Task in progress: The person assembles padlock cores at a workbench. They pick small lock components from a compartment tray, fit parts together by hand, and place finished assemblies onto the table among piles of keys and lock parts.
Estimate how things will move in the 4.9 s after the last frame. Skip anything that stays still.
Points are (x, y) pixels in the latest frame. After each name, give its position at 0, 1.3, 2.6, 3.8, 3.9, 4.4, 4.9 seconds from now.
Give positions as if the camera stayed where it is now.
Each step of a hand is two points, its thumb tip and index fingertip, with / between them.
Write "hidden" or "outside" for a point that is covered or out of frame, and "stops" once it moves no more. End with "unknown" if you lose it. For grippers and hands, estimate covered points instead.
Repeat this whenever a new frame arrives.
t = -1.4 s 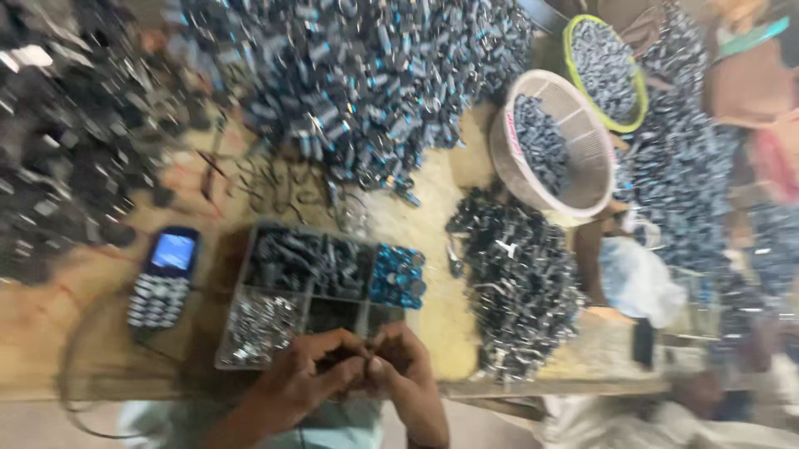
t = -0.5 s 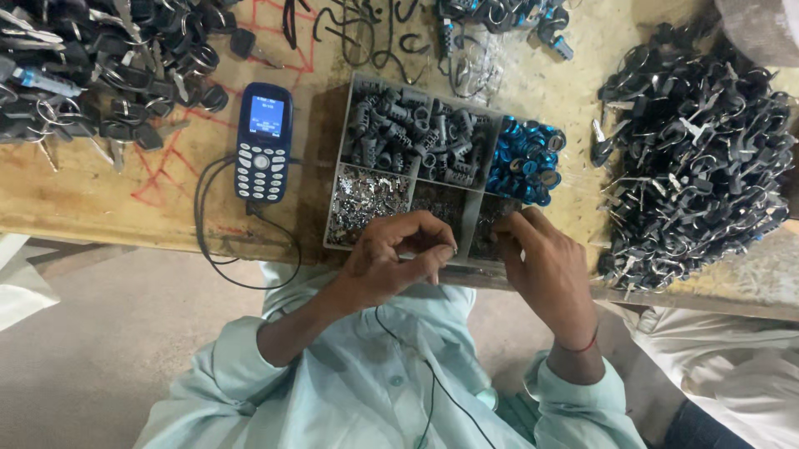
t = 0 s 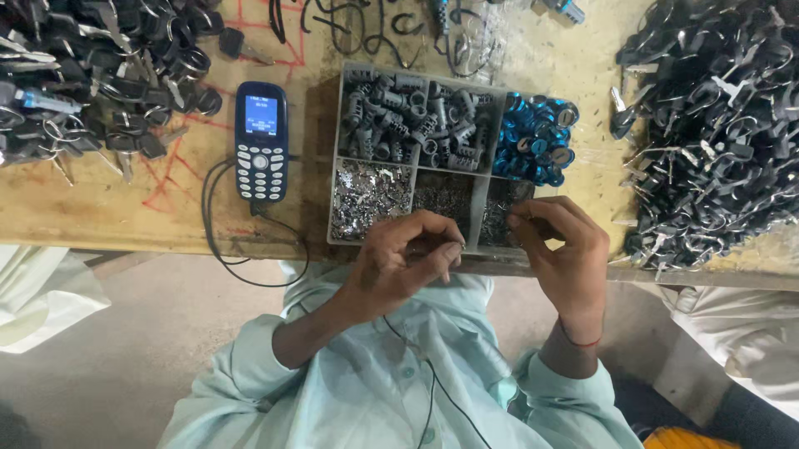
grey lock core: hidden hidden hidden (464, 238) (460, 244) (449, 259) (452, 256)
left hand: (453, 252)/(457, 242) (447, 246)/(449, 237) (432, 250)/(440, 244) (442, 258)/(444, 257) (442, 262)/(441, 258) (438, 268)/(432, 260) (441, 263)/(434, 258)
right hand: (520, 222)/(521, 210) (461, 252)/(471, 244) (479, 126)/(486, 116) (468, 248)/(467, 223) (463, 246)/(470, 228) (467, 262)/(454, 242) (476, 260)/(461, 242)

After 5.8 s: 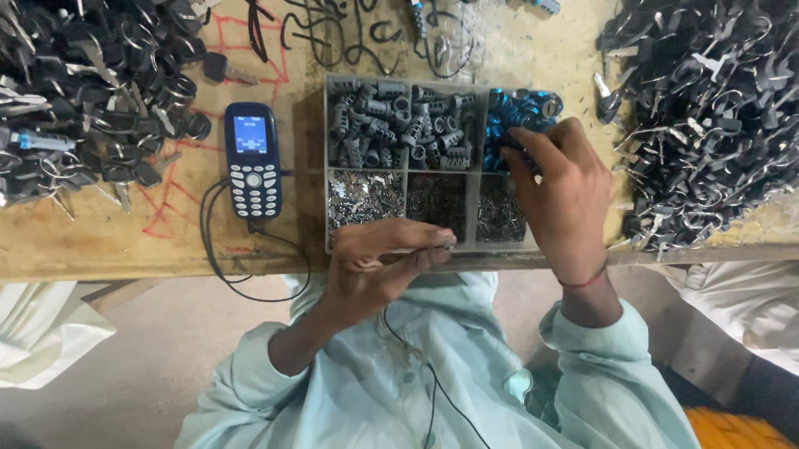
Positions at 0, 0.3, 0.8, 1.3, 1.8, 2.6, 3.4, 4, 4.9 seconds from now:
grey lock core: (446, 243) (450, 232) (430, 234) (410, 235) (453, 245) (431, 233) (421, 238) (440, 269) (588, 201)
blue lock cap: hidden (512, 206) (467, 219) (416, 233) (454, 246) (433, 234) (425, 239) (447, 270) (527, 215)
blue lock cap: hidden hidden (430, 192) (433, 194) (455, 213) hidden hidden hidden hidden
black-headed keys on a ring: hidden hidden hidden hidden hidden hidden (583, 231) (469, 264) (587, 216)
left hand: (437, 258)/(441, 242) (438, 256)/(449, 242) (443, 280)/(460, 257) (413, 241)/(409, 217) (445, 250)/(454, 225) (428, 242)/(438, 220) (423, 245)/(428, 226) (436, 270)/(453, 250) (424, 271)/(421, 215)
right hand: (516, 152)/(523, 137) (517, 204)/(507, 196) (470, 272)/(470, 230) (445, 206)/(447, 191) (477, 227)/(477, 209) (611, 144)/(633, 113) (615, 204)/(609, 196) (485, 268)/(482, 237) (567, 237)/(595, 195)

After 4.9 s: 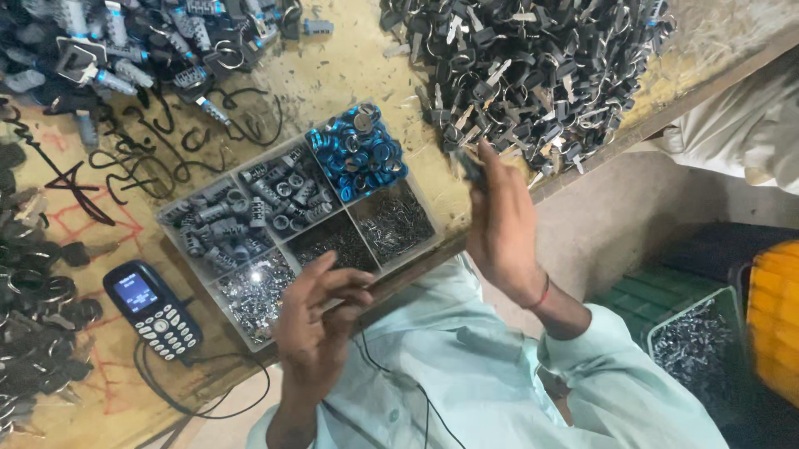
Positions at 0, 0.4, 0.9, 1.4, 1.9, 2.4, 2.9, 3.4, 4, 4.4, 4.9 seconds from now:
grey lock core: (467, 162) (426, 164) stops
blue lock cap: (419, 206) (437, 165) stops
black-headed keys on a ring: (476, 175) (454, 175) stops
left hand: (358, 307)/(329, 260) (278, 313)/(264, 296) (272, 316)/(262, 303) (282, 317)/(280, 288) (311, 296)/(305, 287) (350, 285)/(344, 270) (356, 294)/(350, 283) (362, 296)/(356, 283) (365, 305)/(358, 291) (364, 306)/(358, 286) (356, 285)/(358, 274)
right hand: (471, 202)/(463, 156) (357, 288)/(348, 274) (347, 277)/(341, 261) (374, 250)/(369, 241) (373, 260)/(369, 258) (378, 265)/(377, 263) (378, 273)/(377, 274) (388, 272)/(389, 273) (394, 281)/(386, 277) (395, 283)/(392, 272) (412, 231)/(409, 221)

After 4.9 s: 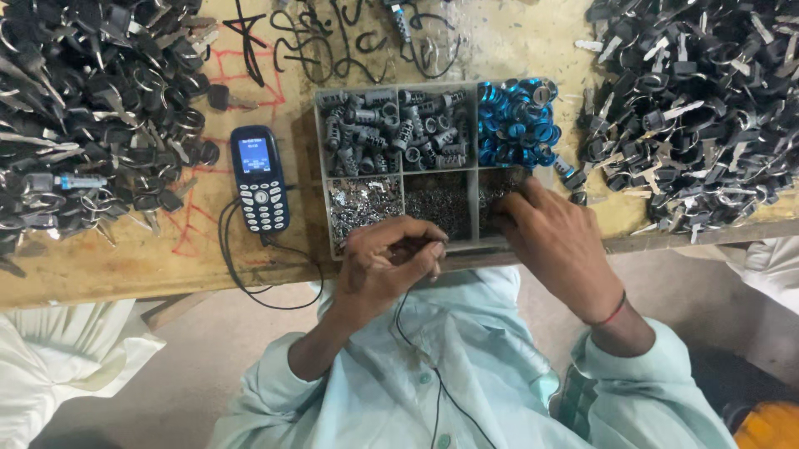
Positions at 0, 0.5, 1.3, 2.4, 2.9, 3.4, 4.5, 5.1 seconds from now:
left hand: (437, 250)/(441, 241) (444, 247)/(453, 236) (444, 267)/(449, 256) (448, 263)/(451, 261) (450, 267)/(443, 263) (451, 256)/(448, 241) (453, 271)/(451, 261) (456, 262)/(459, 245)
right hand: (504, 226)/(506, 215) (465, 246)/(475, 233) (464, 269)/(469, 262) (461, 264)/(472, 235) (478, 254)/(463, 238) (470, 257)/(462, 230) (477, 263)/(486, 242) (588, 215)/(608, 194)

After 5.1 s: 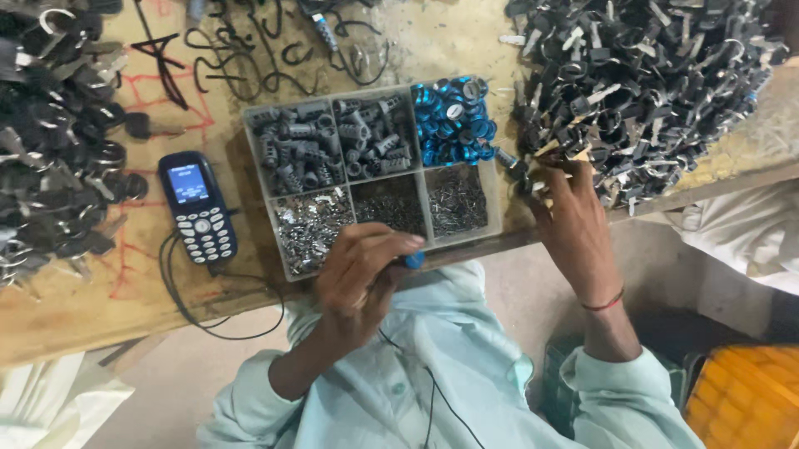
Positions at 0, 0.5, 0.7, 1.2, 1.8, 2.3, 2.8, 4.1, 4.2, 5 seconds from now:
grey lock core: (506, 158) (403, 212) (409, 219) hidden hidden hidden hidden hidden hidden hidden
blue lock cap: (513, 163) (419, 217) (418, 224) hidden hidden hidden hidden hidden hidden hidden
black-headed keys on a ring: (527, 183) (445, 234) (428, 244) hidden hidden hidden hidden hidden hidden hidden
left hand: (412, 263)/(411, 247) (410, 266)/(413, 243) (419, 275)/(415, 245) (344, 260)/(340, 244) (337, 249)/(330, 236) (359, 242)/(357, 231) (391, 232)/(395, 218) (394, 255)/(406, 236) (394, 255)/(403, 239) (388, 250)/(394, 240)
right hand: (534, 201)/(549, 178) (445, 252)/(463, 240) (435, 288)/(446, 244) (455, 164)/(481, 116) (406, 221)/(405, 211) (397, 219)/(399, 206) (412, 222)/(402, 224) (417, 239)/(411, 246) (411, 239)/(408, 238) (431, 230)/(427, 214)

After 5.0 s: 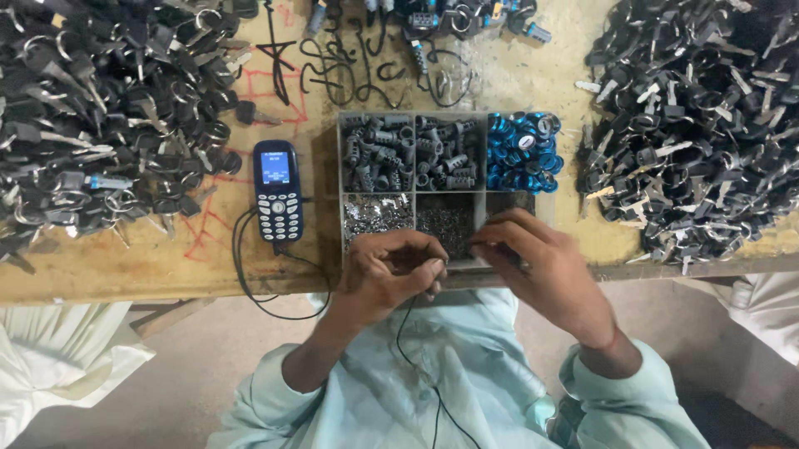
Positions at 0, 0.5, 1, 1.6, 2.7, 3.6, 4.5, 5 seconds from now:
grey lock core: hidden hidden hidden hidden (462, 254) (461, 271) (471, 258) (467, 262)
left hand: (435, 266)/(442, 257) (444, 256)/(445, 247) (448, 264)/(454, 256) (445, 283)/(447, 273) (446, 265)/(446, 262) (451, 278)/(456, 267) (448, 281)/(467, 264) (455, 287)/(464, 268)
right hand: (480, 254)/(480, 238) (522, 232)/(527, 222) (469, 272)/(472, 263) (466, 288)/(468, 285) (480, 255)/(468, 237) (526, 155)/(538, 146) (507, 261)/(490, 240) (493, 275)/(486, 258)

